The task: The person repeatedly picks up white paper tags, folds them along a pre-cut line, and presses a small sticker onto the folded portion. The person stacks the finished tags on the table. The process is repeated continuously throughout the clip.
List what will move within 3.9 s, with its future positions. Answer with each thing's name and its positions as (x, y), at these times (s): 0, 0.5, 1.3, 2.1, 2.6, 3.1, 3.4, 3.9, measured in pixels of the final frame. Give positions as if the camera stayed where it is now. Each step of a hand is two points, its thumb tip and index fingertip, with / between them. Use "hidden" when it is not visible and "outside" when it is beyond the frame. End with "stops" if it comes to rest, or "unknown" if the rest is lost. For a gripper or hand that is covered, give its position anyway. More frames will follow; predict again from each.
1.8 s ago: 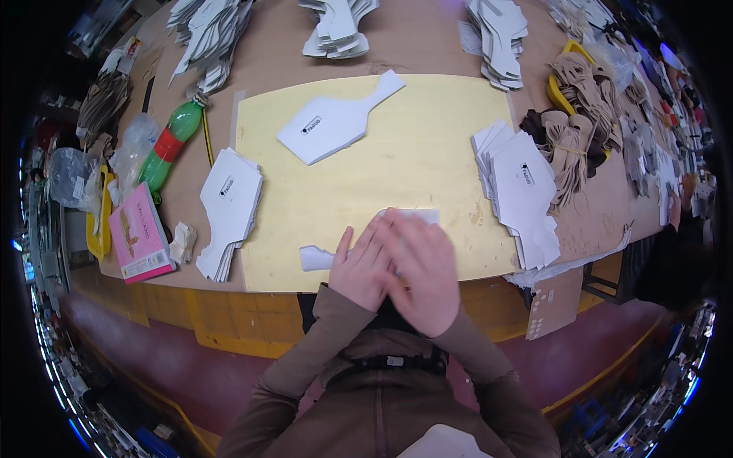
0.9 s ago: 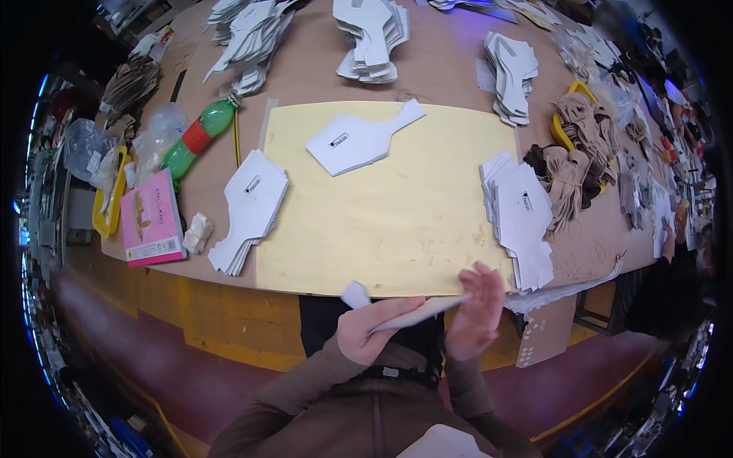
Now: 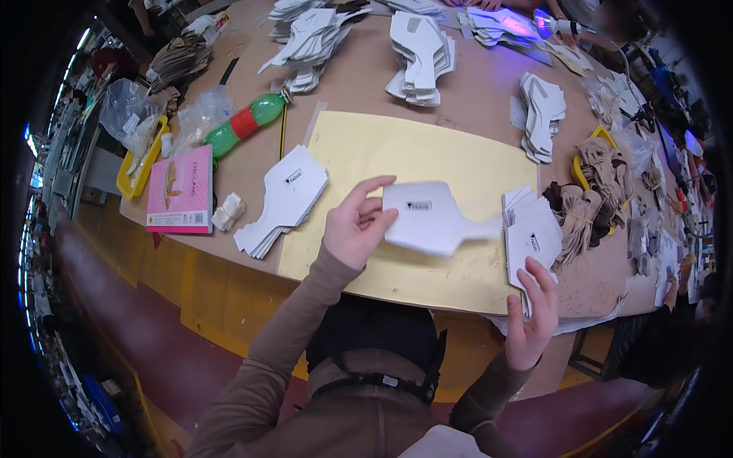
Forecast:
white paddle-shaped tag with peelable backing: (428, 219) (419, 270) (418, 277) (435, 279) stops
small white logo label: (418, 206) (412, 260) (411, 268) hidden hidden hidden hidden hidden
left hand: (390, 217)/(384, 179) (386, 285)/(394, 259) (378, 291)/(385, 284) (393, 301)/(409, 289) (395, 306)/(403, 295) (385, 304)/(387, 298) (387, 303)/(388, 298) (381, 305)/(387, 300)
right hand: (510, 297)/(518, 270) (439, 292)/(434, 266) (430, 293)/(428, 276) (404, 313)/(412, 300) (406, 309)/(410, 303) (400, 308)/(402, 300) (403, 307)/(404, 303) (396, 311)/(398, 301)

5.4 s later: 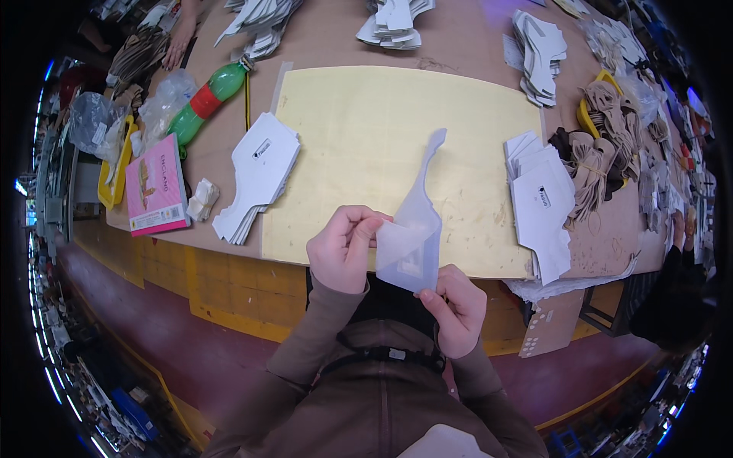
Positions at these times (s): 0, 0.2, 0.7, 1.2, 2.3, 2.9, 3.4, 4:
white paddle-shaped tag with peelable backing: (415, 238) (396, 253) (413, 238) (444, 246) stops
small white logo label: (410, 262) (404, 274) (420, 250) (440, 254) (434, 249) stops
left hand: (370, 219)/(374, 220) (349, 199)/(354, 200) (337, 192)/(334, 179) (412, 292)/(421, 280) (410, 287)/(411, 274) (400, 282)/(411, 272) stops
right hand: (420, 292)/(424, 296) (422, 301)/(427, 306) (435, 285)/(428, 283) (431, 294)/(432, 286) (426, 289)/(427, 283) stops

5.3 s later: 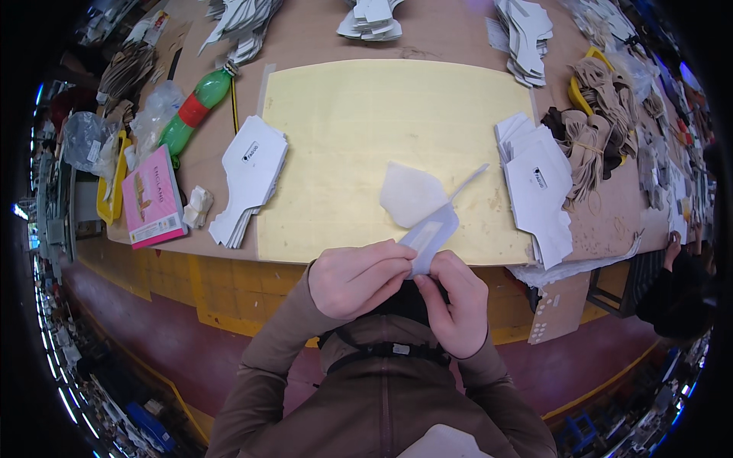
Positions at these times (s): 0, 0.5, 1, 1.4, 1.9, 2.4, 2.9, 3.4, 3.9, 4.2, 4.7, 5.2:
white paddle-shaped tag with peelable backing: (435, 228) (438, 227) (434, 227) (436, 225) (435, 232) (387, 254) (392, 245) (392, 244) (399, 245) (401, 248) (400, 245) (420, 264)
small white logo label: (425, 236) (429, 236) (424, 237) (427, 234) (430, 236) hidden hidden hidden hidden hidden hidden (399, 262)
left hand: (395, 271)/(403, 263) (399, 271)/(407, 256) (397, 264)/(403, 255) (396, 268)/(408, 257) (404, 276)/(408, 256) (378, 249)/(381, 236) (376, 239)/(369, 234) (383, 252)/(385, 247) (381, 252)/(386, 239) (385, 257)/(387, 244) (382, 259)/(377, 255) (403, 273)/(402, 256)
right hand: (420, 279)/(421, 271) (419, 277)/(420, 271) (419, 278)/(417, 271) (422, 275)/(420, 266) (418, 287)/(416, 272) (402, 251)/(397, 232) (395, 231)/(401, 217) (397, 229)/(398, 217) (404, 245)/(414, 245) (400, 254)/(410, 262) (393, 265)/(401, 270) (429, 270)/(430, 280)

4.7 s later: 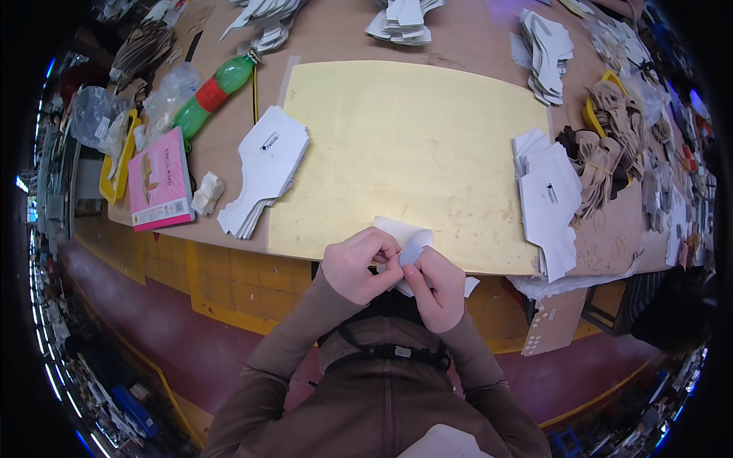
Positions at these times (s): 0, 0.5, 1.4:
white paddle-shaped tag with peelable backing: (413, 248) (433, 268) (543, 260)
small white logo label: hidden (412, 265) (418, 238)
left hand: (394, 261)/(390, 256) (416, 276)/(416, 259) (387, 229)/(386, 222)
right hand: (406, 267)/(413, 273) (441, 275)/(441, 285) (580, 297)/(574, 265)

